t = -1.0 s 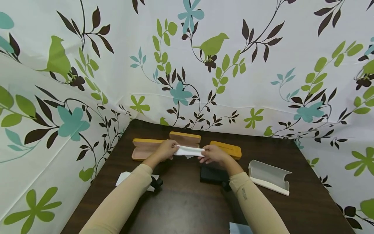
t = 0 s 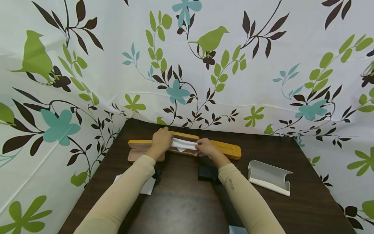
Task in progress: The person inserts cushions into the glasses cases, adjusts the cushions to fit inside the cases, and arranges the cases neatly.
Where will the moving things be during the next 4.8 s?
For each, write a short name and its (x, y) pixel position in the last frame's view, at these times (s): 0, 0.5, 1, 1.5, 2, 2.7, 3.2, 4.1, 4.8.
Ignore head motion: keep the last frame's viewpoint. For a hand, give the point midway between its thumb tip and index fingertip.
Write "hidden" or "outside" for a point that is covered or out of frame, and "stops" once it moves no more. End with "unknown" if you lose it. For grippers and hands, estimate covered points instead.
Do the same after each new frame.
left hand: (170, 141) (169, 142) (168, 147) (170, 141) (172, 137) (171, 146) (171, 155) (177, 160) (166, 163)
right hand: (193, 147) (192, 148) (191, 152) (196, 147) (191, 141) (191, 147) (194, 157) (194, 156) (187, 162)

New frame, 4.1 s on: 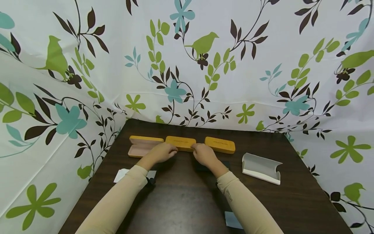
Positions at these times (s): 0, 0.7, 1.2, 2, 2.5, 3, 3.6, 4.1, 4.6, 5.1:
white cleaning cloth: (132, 176) (132, 176) (132, 176) (132, 176) (130, 178) (131, 180) (131, 179) (133, 179) (136, 175) (137, 166)
left hand: (175, 154) (166, 157) (144, 157) (121, 170) (120, 174) (120, 177) (119, 177) (123, 177) (126, 172) (127, 162)
right hand: (191, 151) (185, 156) (177, 162) (157, 173) (149, 175) (149, 180) (150, 179) (149, 180) (151, 177) (152, 168)

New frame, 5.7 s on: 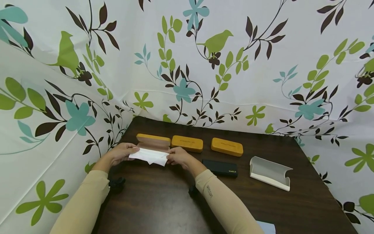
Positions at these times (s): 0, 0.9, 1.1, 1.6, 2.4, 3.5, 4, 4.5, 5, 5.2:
white cleaning cloth: (150, 156) (153, 149) (152, 149) (154, 150) (153, 150) (151, 150) (151, 150) hidden hidden hidden
left hand: (137, 151) (136, 144) (134, 142) (138, 147) (138, 152) (138, 141) (140, 146) (137, 154) stops
right hand: (163, 156) (166, 149) (165, 148) (164, 153) (163, 154) (160, 141) (158, 149) (158, 161) (166, 159) (168, 160)

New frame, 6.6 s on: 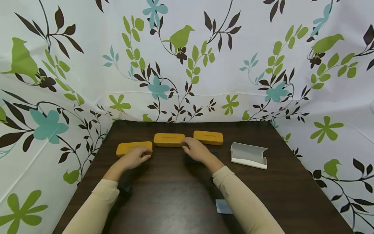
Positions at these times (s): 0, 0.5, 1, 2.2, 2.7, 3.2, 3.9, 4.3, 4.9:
light blue cleaning cloth: (224, 207) (224, 207) (224, 207) (224, 207) (224, 207) (224, 207) (222, 201) (221, 199) (222, 196)
left hand: (148, 155) (161, 157) (169, 161) (204, 186) (215, 193) (222, 199) (217, 207) stops
right hand: (179, 146) (195, 147) (207, 149) (234, 182) (246, 191) (250, 204) stops

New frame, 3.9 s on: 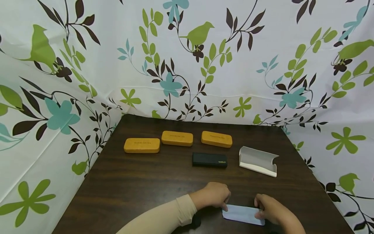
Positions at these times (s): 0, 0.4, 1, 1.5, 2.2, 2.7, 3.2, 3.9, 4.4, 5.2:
light blue cleaning cloth: (243, 214) (244, 213) (244, 211) (242, 207) (241, 198) (240, 188) (241, 179) (245, 169) (249, 165) (256, 161)
left hand: (225, 212) (225, 210) (226, 210) (226, 206) (226, 195) (224, 184) (226, 173) (231, 160) (234, 155) (229, 149)
right hand: (256, 215) (257, 215) (258, 214) (255, 211) (255, 204) (255, 195) (256, 186) (260, 178) (264, 171) (272, 163)

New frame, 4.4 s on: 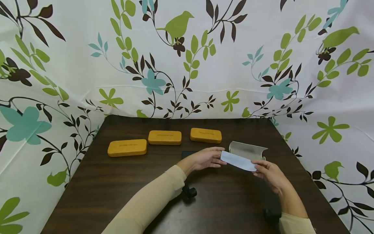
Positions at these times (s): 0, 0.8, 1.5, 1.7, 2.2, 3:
light blue cleaning cloth: (238, 161) (246, 156) stops
left hand: (223, 152) (218, 146) (212, 148) (210, 149) (223, 149) (240, 153)
right hand: (253, 166) (260, 157) (258, 158) (257, 160) (262, 150) (263, 158)

